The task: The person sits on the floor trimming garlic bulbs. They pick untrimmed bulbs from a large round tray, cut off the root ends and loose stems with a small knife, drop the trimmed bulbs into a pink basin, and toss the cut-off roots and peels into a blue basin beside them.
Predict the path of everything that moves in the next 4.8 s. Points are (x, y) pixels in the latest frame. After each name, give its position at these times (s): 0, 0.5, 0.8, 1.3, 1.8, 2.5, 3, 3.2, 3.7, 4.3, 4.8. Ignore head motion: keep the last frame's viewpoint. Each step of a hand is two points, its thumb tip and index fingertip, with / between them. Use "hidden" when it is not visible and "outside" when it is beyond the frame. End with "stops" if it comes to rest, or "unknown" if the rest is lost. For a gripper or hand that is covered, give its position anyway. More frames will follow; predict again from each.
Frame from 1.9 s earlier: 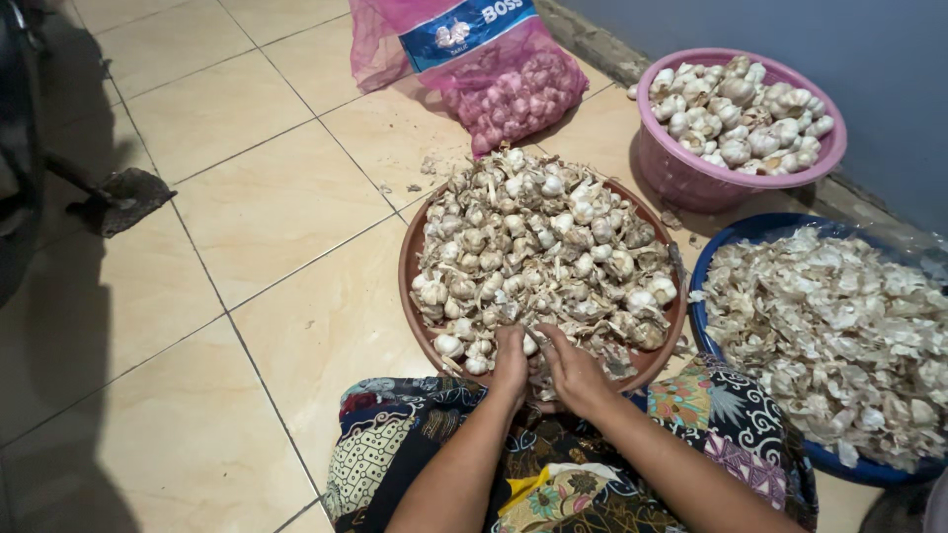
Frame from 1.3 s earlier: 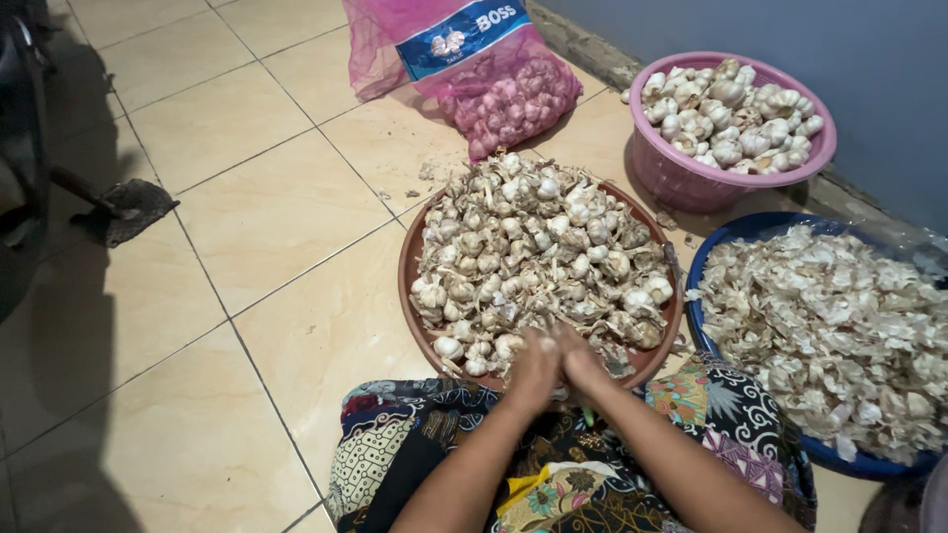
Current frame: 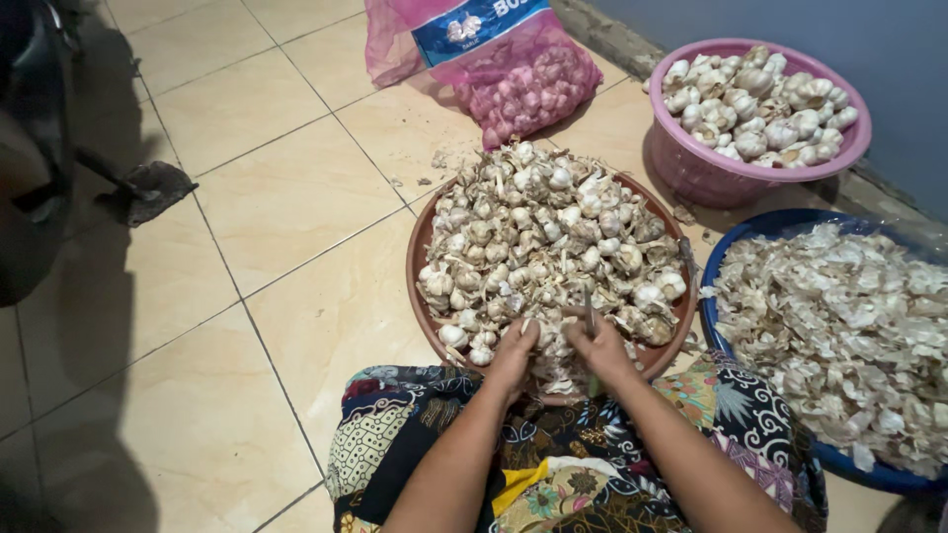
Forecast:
small knife with green handle: (591, 332) (581, 333) hidden hidden hidden (639, 339) (654, 305) (607, 343) (601, 338) (592, 326) (583, 313)
white garlic bulb: (532, 332) (542, 340) (546, 345) (551, 346) (550, 343) hidden hidden hidden hidden hidden hidden
left hand: (538, 324)/(542, 325) (544, 335)/(540, 325) (563, 358)/(538, 322) (562, 364)/(545, 335) (558, 361)/(544, 331) (548, 346)/(533, 328) (485, 288)/(482, 270) (498, 296)/(499, 274) (508, 302)/(501, 282) (519, 299)/(541, 299) (542, 310)/(539, 294)
right hand: (562, 330)/(562, 318) (552, 332)/(556, 322) (560, 337)/(563, 317) (564, 333)/(567, 321) (564, 327)/(572, 314) (614, 292)/(613, 308) (618, 263)/(622, 259) (580, 334)/(578, 326) (577, 331)/(570, 324) (552, 337)/(557, 297) (556, 325)/(559, 309)

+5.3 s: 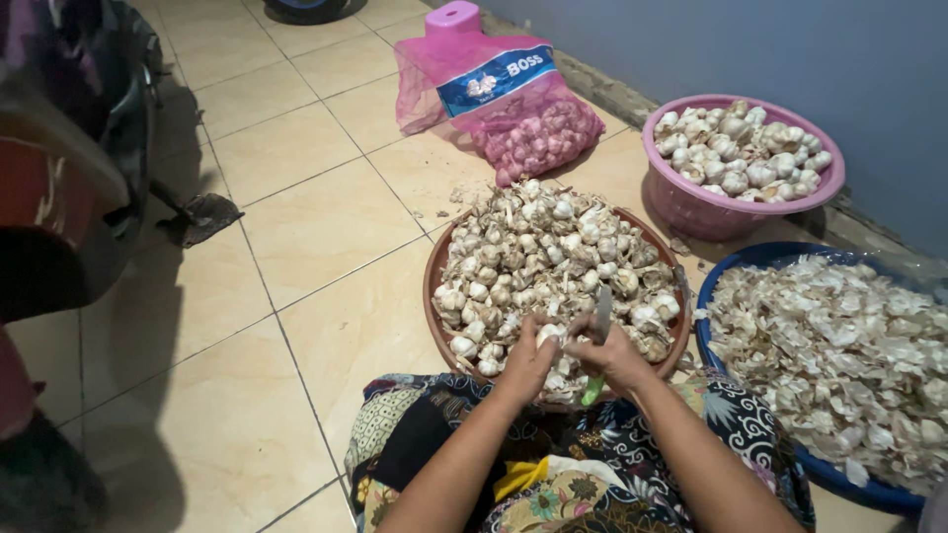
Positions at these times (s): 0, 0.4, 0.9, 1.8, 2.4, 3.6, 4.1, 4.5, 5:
small knife with green handle: (600, 341) (589, 326) (578, 334) (600, 355) (613, 368) hidden (568, 379) (602, 358) (577, 366)
large white garlic bulb: (551, 338) (534, 329) (529, 332) (515, 366) hidden (542, 363) (551, 366) (543, 352) (541, 370)
left hand: (552, 339)/(546, 323) (539, 331)/(529, 316) (536, 335)/(522, 317) (525, 356)/(519, 352) (552, 384)/(544, 374) (552, 367)/(536, 355) (576, 381)/(562, 361) (536, 348)/(540, 332) (530, 346)/(531, 357)
right hand: (569, 346)/(573, 339) (560, 340)/(558, 334) (554, 339)/(554, 324) (567, 390)/(569, 378) (579, 369)/(578, 352) (560, 355)/(558, 348) (560, 332)/(554, 332) (576, 340)/(574, 331) (545, 375)/(548, 360)

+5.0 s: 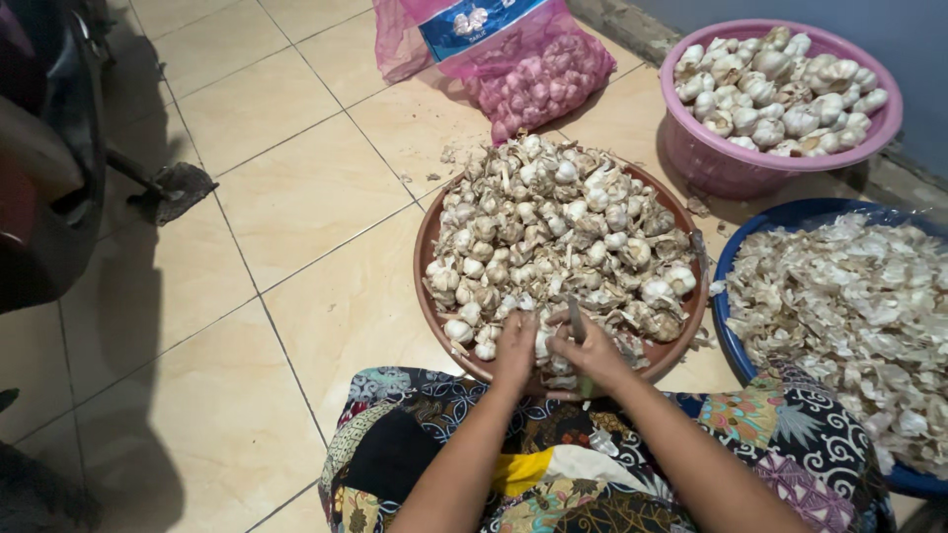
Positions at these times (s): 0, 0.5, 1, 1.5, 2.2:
small knife with green handle: (581, 338) (592, 328) (580, 329) (592, 326) (599, 317)
left hand: (531, 317)/(533, 327) (536, 324)/(537, 321) (565, 362)/(542, 328) (569, 352)/(545, 323) (575, 356)/(554, 322)
right hand: (548, 348)/(551, 331) (564, 319)/(566, 315) (553, 338)/(561, 335) (564, 325)/(567, 328) (576, 305)/(577, 311)

